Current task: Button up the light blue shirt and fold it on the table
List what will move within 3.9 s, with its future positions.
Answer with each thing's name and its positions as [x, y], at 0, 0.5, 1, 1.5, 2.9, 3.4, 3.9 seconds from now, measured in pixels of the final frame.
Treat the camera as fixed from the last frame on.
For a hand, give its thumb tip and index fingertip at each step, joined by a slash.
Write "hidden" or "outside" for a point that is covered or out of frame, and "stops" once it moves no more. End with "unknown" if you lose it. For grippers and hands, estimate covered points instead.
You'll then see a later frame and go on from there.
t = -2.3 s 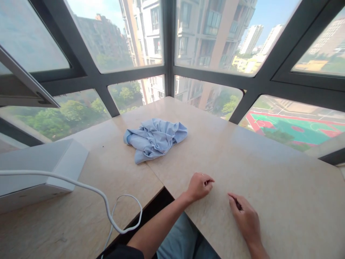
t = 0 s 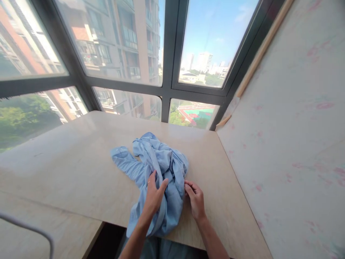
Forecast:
light blue shirt: [160, 178] [156, 178] [130, 209] [132, 202] [139, 128] [159, 128] [164, 163]
left hand: [165, 180]/[157, 172] [149, 194]/[150, 196] [104, 196]/[117, 175] [155, 197]/[159, 148] outside unknown
right hand: [186, 184]/[182, 183] [182, 182]/[183, 174] [148, 194]/[156, 161] [170, 212]/[182, 178] [253, 96]/[261, 81] [289, 82]/[280, 81] unknown

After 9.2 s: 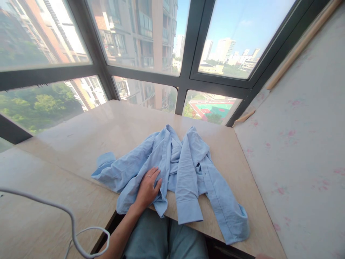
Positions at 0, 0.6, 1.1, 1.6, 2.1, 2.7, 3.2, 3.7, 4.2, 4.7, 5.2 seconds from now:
light blue shirt: [174, 173] [174, 173] [174, 173] [175, 172] [175, 170] [175, 171] [178, 165] [181, 168] [180, 168] [175, 162] [174, 162]
left hand: [160, 179]/[161, 171] [160, 180]/[161, 171] [158, 181]/[160, 172] [162, 180]/[163, 175] [184, 187]/[183, 171] [176, 162]/[177, 156] [183, 170]/[184, 165] [169, 186]/[163, 169] [166, 189]/[159, 189] [133, 148]/[135, 149] [140, 180]/[124, 173]

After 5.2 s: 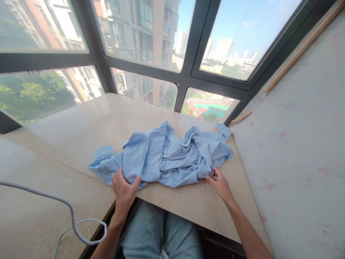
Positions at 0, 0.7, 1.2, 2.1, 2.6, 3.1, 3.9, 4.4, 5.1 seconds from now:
light blue shirt: [171, 158] [172, 151] [173, 175] [173, 167] [172, 156] [174, 161] [177, 159] [173, 159] [171, 161]
left hand: [138, 175]/[122, 167] [115, 158]/[111, 163] [127, 186]/[116, 199] [152, 131]/[151, 131] [146, 124]/[138, 120] [143, 140]/[135, 142] [140, 144]/[135, 137] [139, 141]/[140, 139] [140, 177]/[137, 165]
right hand: [207, 175]/[209, 167] [236, 153]/[245, 161] [230, 189]/[227, 181] [192, 142]/[189, 143] [184, 132]/[183, 120] [207, 148]/[210, 141] [220, 169]/[214, 157] [221, 166]/[214, 165] [196, 190]/[191, 188]

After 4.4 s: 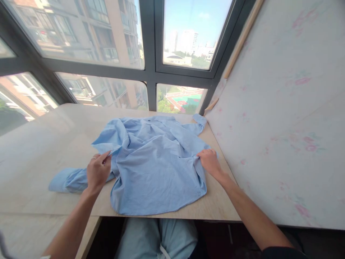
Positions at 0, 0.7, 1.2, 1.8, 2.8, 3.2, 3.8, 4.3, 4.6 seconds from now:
light blue shirt: [155, 162] [154, 165] [152, 166] [150, 168] [149, 169] [150, 169] [150, 168] [153, 175] [154, 172]
left hand: [111, 155]/[112, 151] [120, 195]/[115, 182] [116, 191]/[116, 182] [74, 225]/[79, 218] [100, 223]/[105, 219] [81, 238]/[90, 234] [178, 182]/[169, 169] [154, 188]/[150, 197] [123, 162]/[125, 164]
right hand: [201, 156]/[196, 157] [180, 190]/[175, 189] [156, 193]/[149, 176] [147, 182]/[144, 178] [150, 210]/[152, 193] [187, 176]/[187, 165] [185, 186]/[184, 175] [202, 205]/[200, 199] [197, 175]/[196, 170]

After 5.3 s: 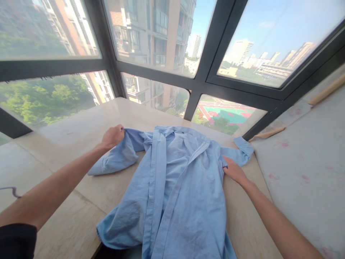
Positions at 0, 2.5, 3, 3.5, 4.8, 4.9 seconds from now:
light blue shirt: [175, 183] hidden [163, 191] [165, 185] stops
left hand: [126, 130]/[125, 131] [154, 155]/[150, 146] [145, 146]/[137, 140] unknown

